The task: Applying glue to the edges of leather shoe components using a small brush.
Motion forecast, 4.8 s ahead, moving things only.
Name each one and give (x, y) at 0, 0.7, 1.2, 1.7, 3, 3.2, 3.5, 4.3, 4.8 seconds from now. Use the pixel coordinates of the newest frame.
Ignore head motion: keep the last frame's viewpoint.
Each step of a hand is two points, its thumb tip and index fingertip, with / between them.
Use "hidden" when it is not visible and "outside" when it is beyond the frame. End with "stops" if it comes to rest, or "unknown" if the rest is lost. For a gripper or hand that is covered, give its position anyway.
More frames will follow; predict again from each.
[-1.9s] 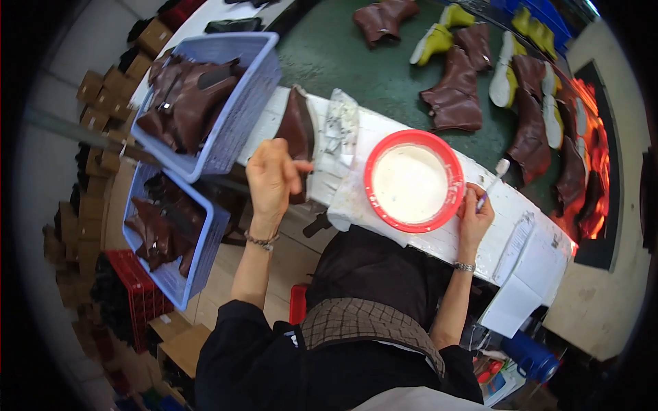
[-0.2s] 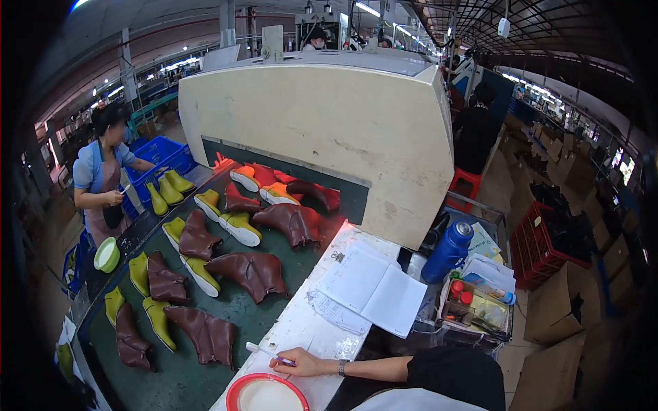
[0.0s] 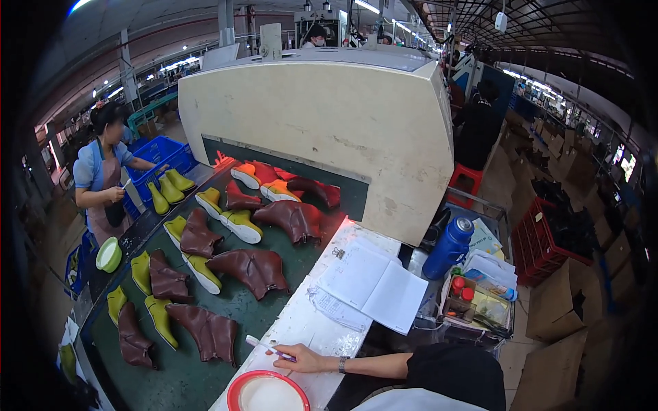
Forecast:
white and purple glue toothbrush: (269, 348) (270, 359) (278, 373) (269, 395) outside (264, 391) (243, 374) (277, 410) (260, 397)
right hand: (276, 363)/(269, 355) (283, 356)/(276, 351) (290, 371)/(286, 367) (277, 389)/(269, 385) outside/(272, 407) (273, 387)/(266, 383) (255, 369)/(247, 363) (285, 404)/(280, 402) (267, 389)/(257, 385)

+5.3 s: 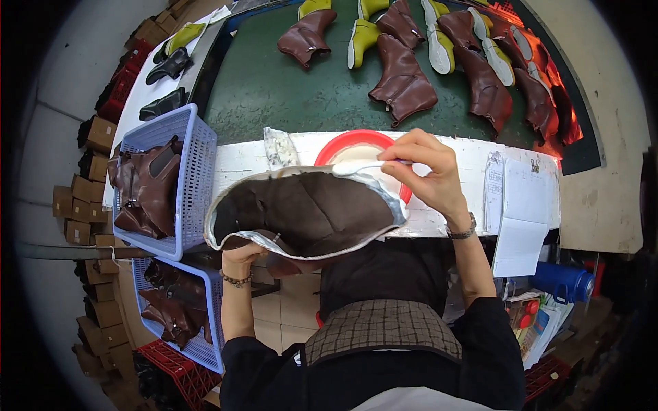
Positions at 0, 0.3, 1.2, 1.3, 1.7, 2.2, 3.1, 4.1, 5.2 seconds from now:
white and purple glue toothbrush: (368, 164) (364, 158) (434, 133) (441, 132) (448, 130) (449, 133) (410, 137) (374, 164) (414, 161)
brown leather boot upper: (303, 216) (322, 220) (288, 151) (281, 111) (305, 77) (311, 81) stops
brown leather boot upper: (156, 181) (156, 181) (156, 181) (156, 181) (156, 181) (162, 174) (253, 190) (304, 226) (256, 174)
left hand: (261, 246)/(257, 213) (280, 252)/(283, 201) (278, 196)/(272, 164) (274, 152)/(263, 129) (332, 109)/(307, 87) (166, 186)/(137, 181) (241, 174)/(247, 171) (296, 220)/(302, 198) (226, 122)/(205, 93)
right hand: (384, 168)/(387, 159) (385, 161)/(381, 149) (434, 150)/(432, 145) (441, 147)/(436, 146) (445, 146)/(444, 142) (444, 149)/(443, 151) (416, 153)/(421, 137) (392, 167)/(390, 155) (421, 154)/(424, 159)

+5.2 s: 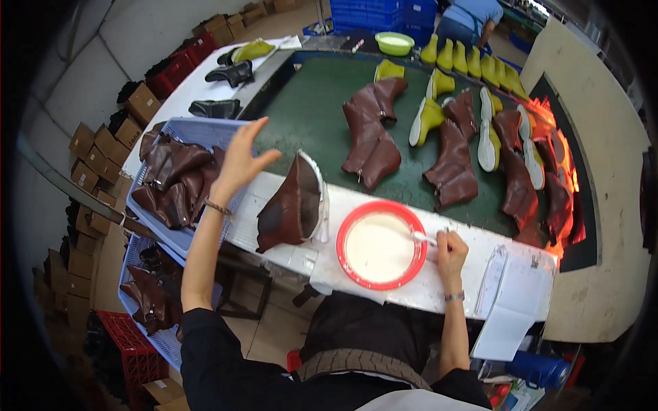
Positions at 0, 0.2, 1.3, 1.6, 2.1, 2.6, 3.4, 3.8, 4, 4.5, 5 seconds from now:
left hand: (276, 154)/(265, 119) (240, 128)/(237, 120) (244, 127)/(246, 125) (244, 128)/(245, 126) (243, 126)/(244, 123) (244, 127)/(246, 126) (245, 126)/(247, 125) (248, 124)/(250, 123) (238, 131)/(240, 130) (247, 124)/(250, 122) (244, 123)/(247, 122)

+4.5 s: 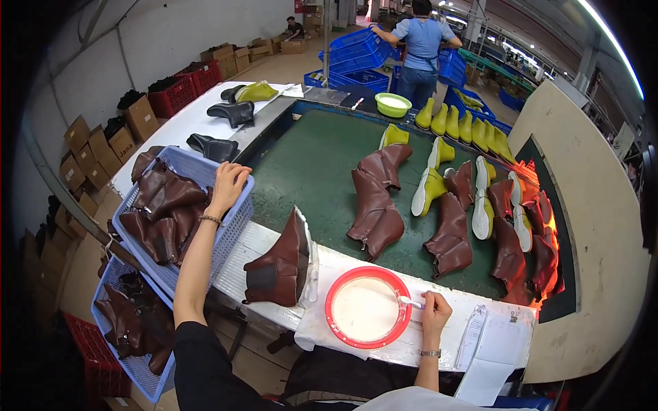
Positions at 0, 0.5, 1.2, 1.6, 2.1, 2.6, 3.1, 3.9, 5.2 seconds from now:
left hand: (245, 173)/(248, 172) (242, 172)/(245, 170) (241, 175)/(236, 174) (241, 175)/(238, 176) (240, 172)/(238, 174) (234, 168)/(228, 173) (238, 164)/(230, 178) (235, 170)/(231, 179) (229, 173)/(234, 174)

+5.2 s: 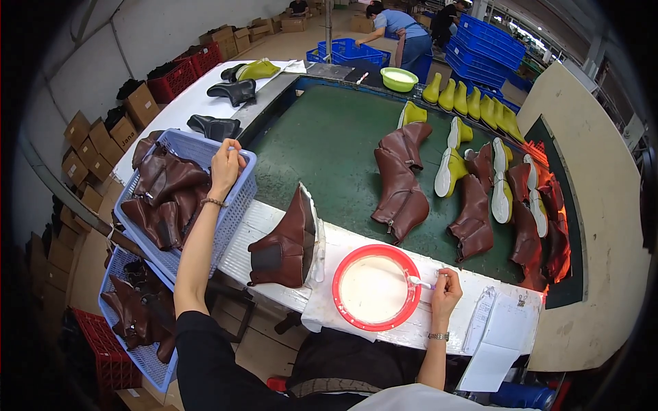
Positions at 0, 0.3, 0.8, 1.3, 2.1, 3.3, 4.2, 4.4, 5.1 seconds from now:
white and purple glue toothbrush: (425, 285) (424, 285) (423, 283) (421, 280) (400, 291) (411, 292) (409, 277) (390, 277) (395, 284)
brown leather boot upper: (286, 245) (286, 245) (286, 245) (286, 245) (291, 239) (362, 250) (296, 282) (306, 294) (339, 322)
left hand: (233, 150)/(239, 150) (231, 150)/(239, 159) (228, 144)/(235, 149) (223, 139)/(226, 155) (283, 269)/(272, 227) (347, 304)/(318, 260) (243, 318)/(256, 283) (249, 323)/(264, 290) (289, 314)/(306, 284)
right hand: (443, 274)/(440, 272) (441, 279)/(437, 278) (439, 275)/(437, 274) (439, 273)/(437, 271) (411, 294)/(413, 290) (420, 298)/(427, 288) (420, 285)/(421, 278) (410, 283)/(409, 273) (412, 286)/(411, 278)

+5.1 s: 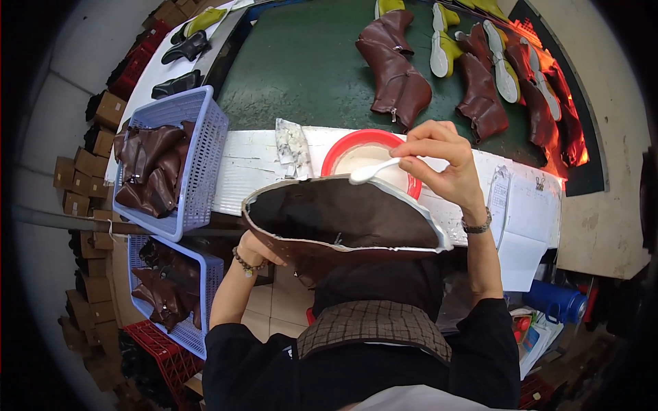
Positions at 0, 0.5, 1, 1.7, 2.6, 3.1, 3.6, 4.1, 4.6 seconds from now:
white and purple glue toothbrush: (382, 165) (337, 168) (420, 175) (422, 171) (428, 145) (416, 161) (414, 162) (426, 164) (401, 175)
brown leather boot upper: (339, 226) (364, 229) (278, 71) (330, 30) stops
brown leather boot upper: hidden hidden (178, 274) (178, 274) (178, 274) (175, 257) (162, 290) (263, 169) (256, 167)
left hand: (284, 231)/(299, 195) (304, 258)/(335, 240) (267, 99)/(283, 90) (302, 80)/(293, 73) (305, 263)/(311, 234) (191, 281)/(162, 274) (154, 316)/(141, 316) (226, 207)/(238, 194) (265, 150)/(221, 135)
right hand: (404, 165)/(399, 155) (360, 157)/(354, 148) (435, 155)/(430, 171) (434, 154)/(430, 169) (440, 133)/(436, 154) (430, 146)/(425, 162) (430, 147)/(425, 163) (439, 155)/(434, 163) (417, 179)/(414, 174)

